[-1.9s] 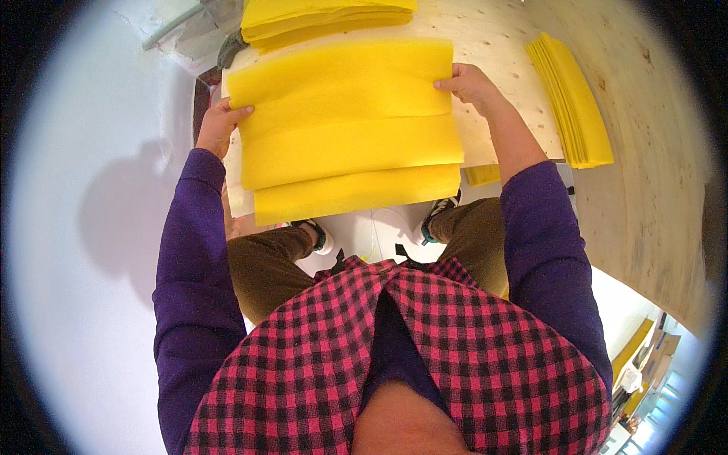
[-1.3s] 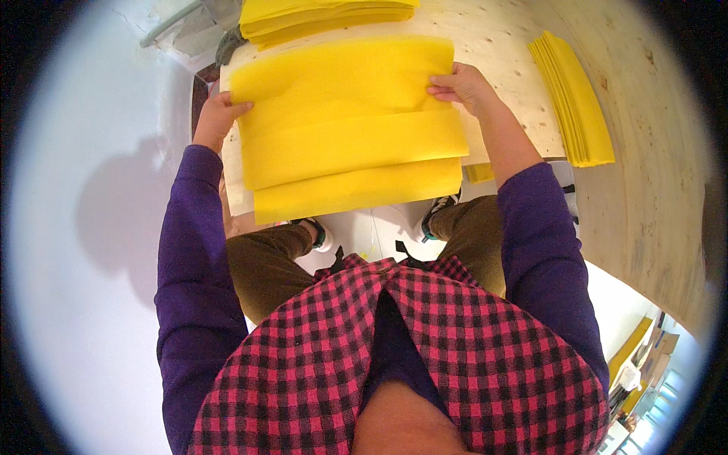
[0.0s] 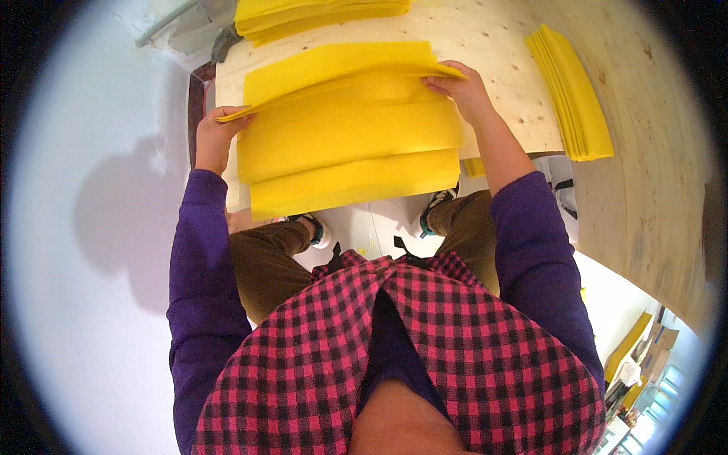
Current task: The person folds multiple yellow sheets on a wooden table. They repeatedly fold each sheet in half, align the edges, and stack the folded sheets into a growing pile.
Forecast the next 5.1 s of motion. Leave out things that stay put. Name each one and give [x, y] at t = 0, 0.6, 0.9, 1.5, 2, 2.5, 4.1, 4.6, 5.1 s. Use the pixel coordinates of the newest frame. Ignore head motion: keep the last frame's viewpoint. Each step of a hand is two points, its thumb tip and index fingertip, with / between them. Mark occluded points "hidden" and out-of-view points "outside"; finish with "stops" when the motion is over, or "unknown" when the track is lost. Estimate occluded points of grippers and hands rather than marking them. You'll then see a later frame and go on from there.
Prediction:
bunch of yellow sheets: [344, 105] [346, 108] [348, 111] [347, 113] [347, 112] [346, 116] [347, 123] stops
left hand: [244, 117]/[247, 109] [243, 121]/[245, 114] [243, 123]/[245, 118] [245, 125]/[246, 120] [246, 126]/[246, 119] [247, 128]/[250, 120] [333, 115]/[328, 91] stops
right hand: [433, 76]/[430, 68] [439, 82]/[435, 82] [453, 71]/[445, 69] [436, 83]/[434, 72] [439, 79]/[436, 74] [451, 68]/[444, 66] [436, 84]/[430, 73] [437, 83]/[433, 75] [441, 84]/[437, 75]

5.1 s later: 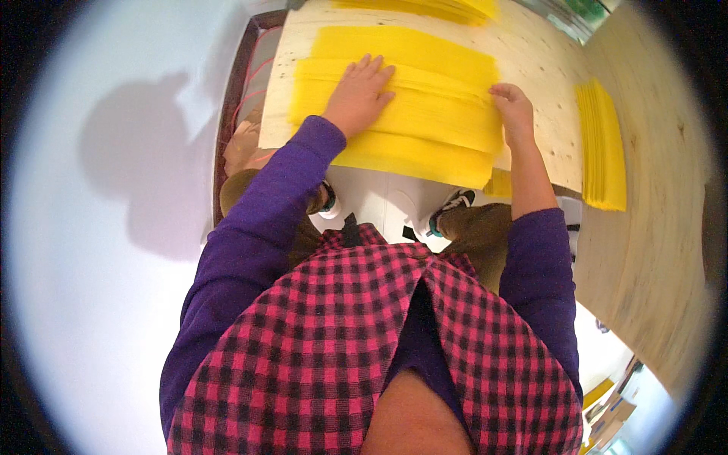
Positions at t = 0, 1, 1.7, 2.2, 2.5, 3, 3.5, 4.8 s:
bunch of yellow sheets: [402, 102] [405, 102] [402, 100] [458, 92] [524, 116] [530, 120] [528, 124] [513, 120]
left hand: [389, 92]/[389, 68] [380, 95]/[383, 71] [379, 94]/[382, 70] [372, 87]/[381, 55] [399, 90]/[413, 61] [509, 125]/[526, 109] [545, 139]/[550, 130] [547, 123]/[544, 98]
right hand: [493, 96]/[491, 88] [398, 87]/[425, 63] [457, 88]/[458, 79] [515, 106]/[521, 105] [544, 152]/[549, 158] [541, 155]/[551, 152] [539, 156]/[546, 149] unknown

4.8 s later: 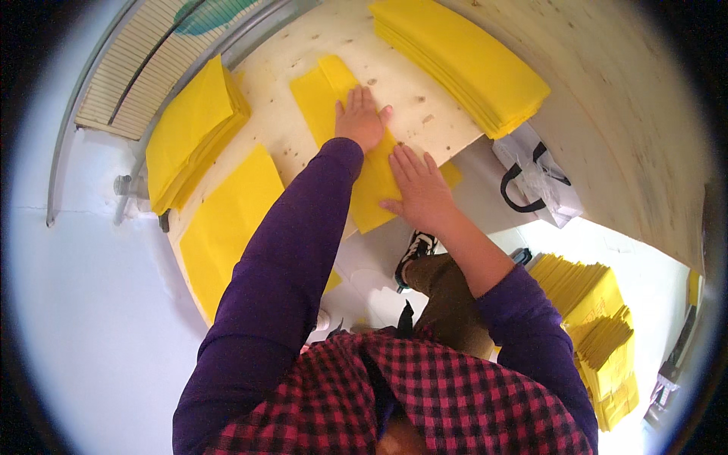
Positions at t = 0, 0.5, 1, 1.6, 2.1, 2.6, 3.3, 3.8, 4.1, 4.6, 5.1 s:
bunch of yellow sheets: [357, 146] [356, 150] [362, 156] [355, 148] [360, 161] [354, 149] [346, 129] [325, 77] [324, 79] [327, 86] [360, 123]
left hand: [387, 108]/[364, 87] [362, 70]/[339, 56] [361, 77]/[348, 59] [408, 116]/[396, 87] [360, 74]/[357, 49] [320, 65]/[302, 55] [310, 86]/[312, 84] [271, 51]/[274, 35] [292, 71]/[293, 57] [310, 97]/[312, 81] [343, 123]/[346, 117]

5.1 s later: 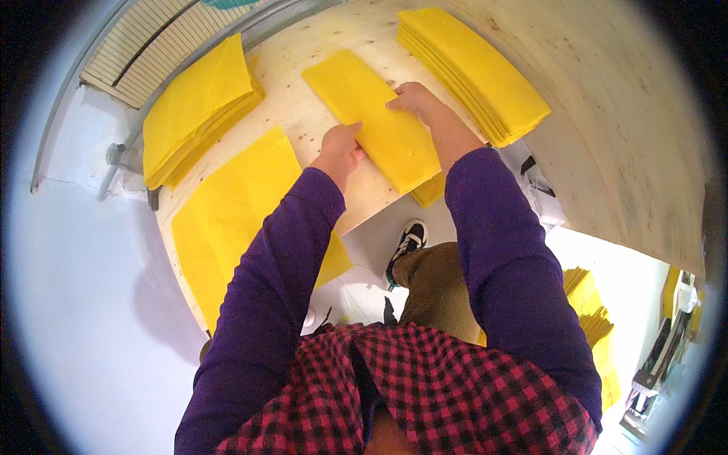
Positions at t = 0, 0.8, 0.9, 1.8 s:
left hand: [359, 117]/[361, 113] [362, 121]/[337, 107] [353, 129]/[333, 108] [211, 312]/[195, 302]
right hand: [387, 106]/[389, 93] [402, 118]/[406, 97] [408, 124]/[411, 105] [350, 229]/[360, 205]

